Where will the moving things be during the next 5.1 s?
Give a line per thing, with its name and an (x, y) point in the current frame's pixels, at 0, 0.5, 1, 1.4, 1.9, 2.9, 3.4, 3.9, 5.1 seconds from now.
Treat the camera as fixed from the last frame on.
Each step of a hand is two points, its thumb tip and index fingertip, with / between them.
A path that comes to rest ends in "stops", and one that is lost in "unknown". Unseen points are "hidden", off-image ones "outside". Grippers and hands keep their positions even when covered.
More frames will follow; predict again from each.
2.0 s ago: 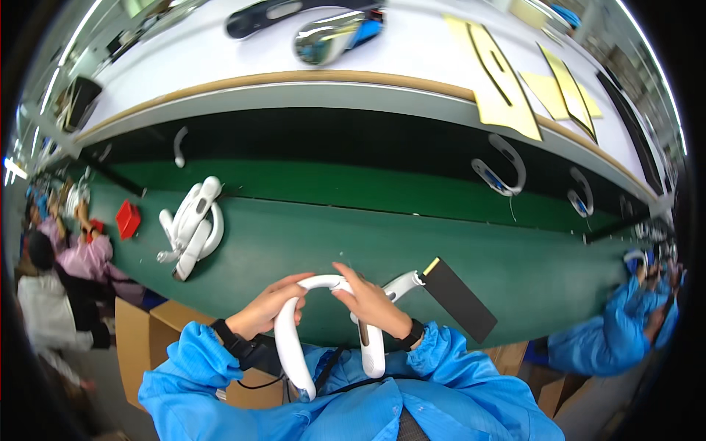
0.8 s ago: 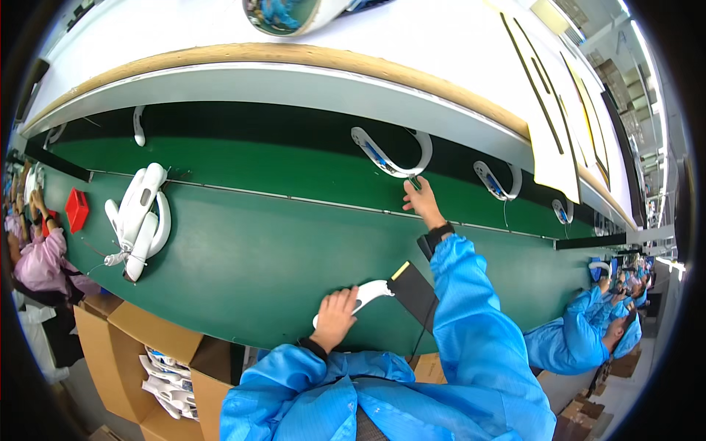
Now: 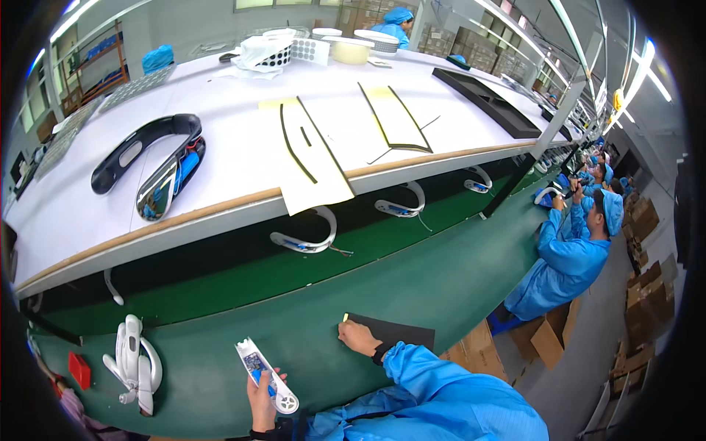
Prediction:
white neck fan arm with circuit board: (263, 373) (252, 358) (247, 356) (245, 355) (241, 346) (315, 353) (304, 370) (310, 383) (270, 409)
white neck fan arm with circuit board: (111, 287) (111, 287) (111, 287) (111, 287) (111, 287) (146, 288) (191, 343) stops
white neck fan arm with neckband: (131, 347) (131, 347) (131, 347) (131, 347) (131, 347) (131, 347) (133, 342) (136, 337) (232, 431)
left hand: (264, 372)/(263, 367) (279, 367)/(266, 355) (278, 372)/(265, 356) (278, 372)/(266, 356) (274, 368)/(261, 350) (171, 304)/(160, 296) (131, 353)/(129, 353) (141, 364)/(138, 364) (239, 375)/(239, 370)
right hand: (340, 337)/(344, 333) (285, 359)/(284, 356) (271, 369)/(270, 366) (270, 369)/(269, 366) (267, 362)/(262, 333) (323, 321)/(329, 311) (321, 338)/(318, 325) (330, 350)/(326, 339) (251, 385)/(242, 366)

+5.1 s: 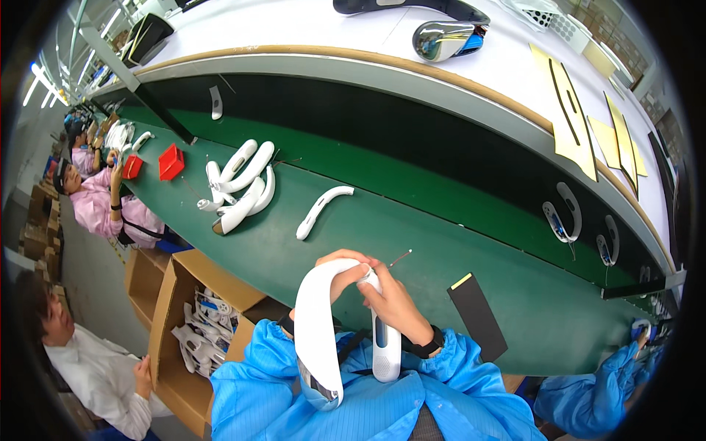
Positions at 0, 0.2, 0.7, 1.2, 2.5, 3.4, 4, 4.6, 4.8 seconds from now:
white neck fan arm with circuit board: (383, 329) (389, 335) (499, 352) (493, 261) (469, 189) stops
white neck fan arm with neckband: (314, 325) (328, 322) (528, 293) (514, 203) (504, 158) stops
left hand: (363, 270)/(367, 264) (374, 281)/(377, 276) (474, 341)/(492, 316) (425, 313)/(427, 288) (386, 333)/(388, 321) (385, 345)/(396, 330) (312, 418)/(305, 415) (333, 432)/(328, 418) (346, 422)/(343, 409)
right hand: (361, 286)/(366, 261) (370, 292)/(373, 276) (524, 327)/(517, 335) (511, 245)/(511, 259) (491, 344)/(501, 352) outside (384, 416)/(385, 419) (380, 405)/(381, 407) (406, 397)/(408, 397)

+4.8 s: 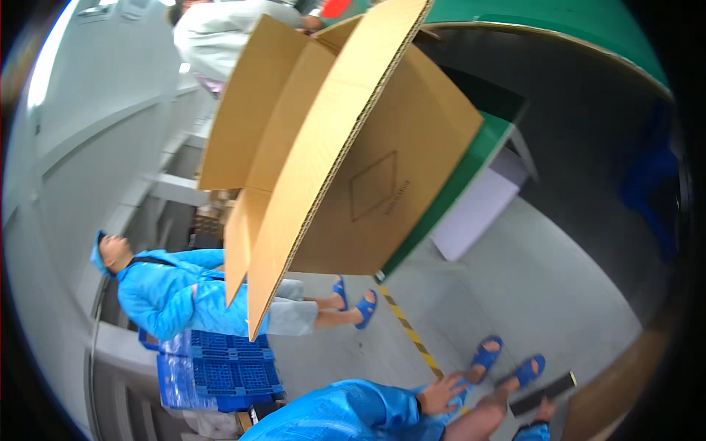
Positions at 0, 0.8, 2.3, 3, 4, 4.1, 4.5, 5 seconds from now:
black foam pad sheet: (543, 394) (545, 370) hidden hidden hidden hidden hidden hidden
left hand: (463, 409)/(474, 386) (453, 404)/(470, 383) (330, 112)/(324, 133) (322, 112)/(311, 124) outside outside outside unknown
right hand: (554, 403)/(555, 403) (542, 366)/(546, 367) unknown

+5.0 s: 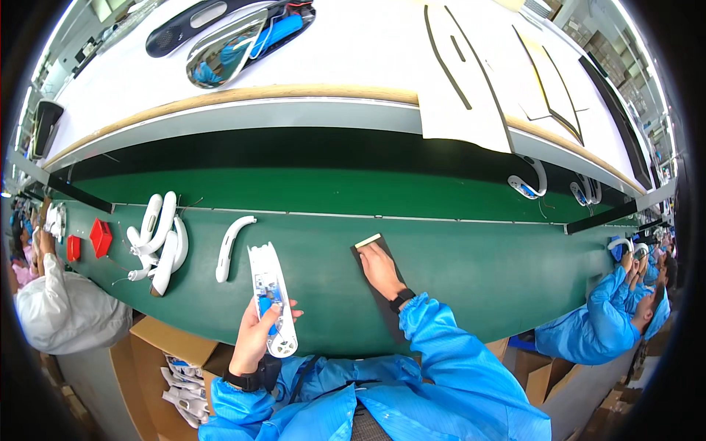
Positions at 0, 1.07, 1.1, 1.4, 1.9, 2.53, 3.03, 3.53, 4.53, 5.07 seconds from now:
white neck fan arm with circuit board: (271, 300) (266, 308) (267, 310) (261, 324) (260, 328) (329, 312) (338, 321) (344, 340) (313, 360) (306, 354)
white neck fan arm with neckband: (165, 262) (165, 262) (165, 262) (165, 262) (165, 262) (165, 262) (165, 262) (182, 286) (244, 353) (247, 358)
left hand: (274, 304)/(278, 293) (296, 324)/(285, 304) (299, 325)/(287, 304) (299, 336)/(285, 310) (299, 342)/(286, 317) (282, 271)/(273, 249) (207, 244)/(188, 231) (161, 236)/(159, 215) (261, 302)/(266, 280) (265, 319)/(274, 292)
right hand: (364, 257)/(361, 251) (294, 330)/(297, 325) (293, 329)/(296, 323) (281, 342)/(282, 334) (280, 344)/(284, 338) (344, 293)/(346, 273) (363, 293)/(369, 269) (318, 299)/(321, 284) (284, 316)/(286, 274) (290, 309)/(286, 288)

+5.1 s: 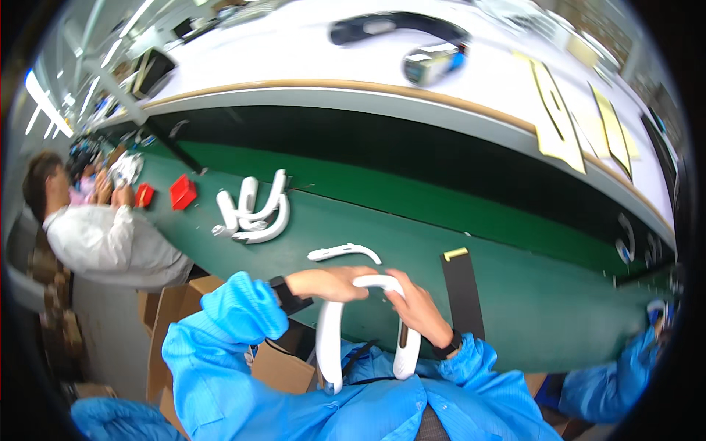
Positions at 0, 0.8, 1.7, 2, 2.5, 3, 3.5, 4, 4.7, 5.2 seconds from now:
white neck fan arm with circuit board: (407, 331) (415, 282) hidden hidden hidden (554, 221) stops
white neck fan arm with neckband: (329, 331) (389, 223) hidden hidden hidden (571, 199) stops
yellow backing sheet with black edges: (612, 130) (612, 130) (612, 130) (612, 130) (610, 131) (590, 232) (517, 303) (517, 303) (526, 302) (525, 295)
left hand: (367, 296)/(379, 276) (361, 250)/(366, 245) (429, 314)/(434, 308) (421, 314)/(425, 310) (421, 324)/(426, 318) (433, 362)/(441, 351) (369, 355)/(374, 344) (349, 355)/(350, 348) (514, 352)/(514, 342) (498, 363)/(495, 356)
right hand: (389, 295)/(392, 275) (443, 243)/(450, 244) (596, 207)/(607, 200) (602, 199)/(630, 172) (609, 177)/(618, 176) (574, 319)/(579, 316) (470, 403)/(480, 398) outside (518, 352)/(519, 347) (518, 349)/(520, 340)

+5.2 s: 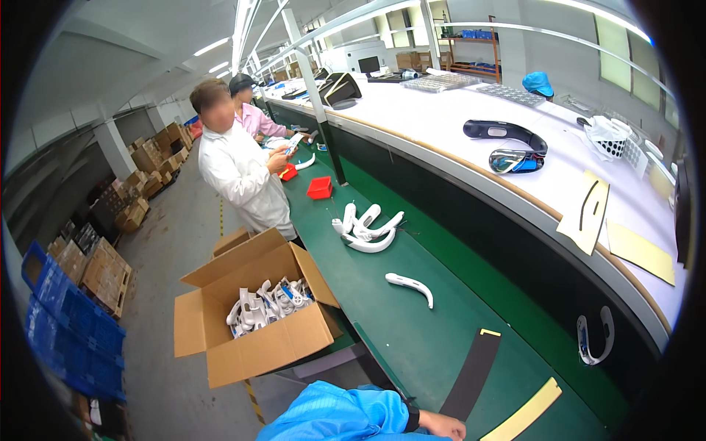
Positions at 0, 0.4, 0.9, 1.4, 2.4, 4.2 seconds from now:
white neck fan arm with circuit board: (411, 283) (411, 283) (411, 283) (411, 283) hidden (444, 320)
left hand: outside/(460, 440) outside/(454, 440) (431, 312)/(434, 307) (404, 271)/(404, 266) (447, 302)/(453, 311) (434, 332)/(449, 309)
right hand: outside outside outside (491, 402)/(496, 398) (441, 314)/(449, 309) (439, 317)/(443, 316)

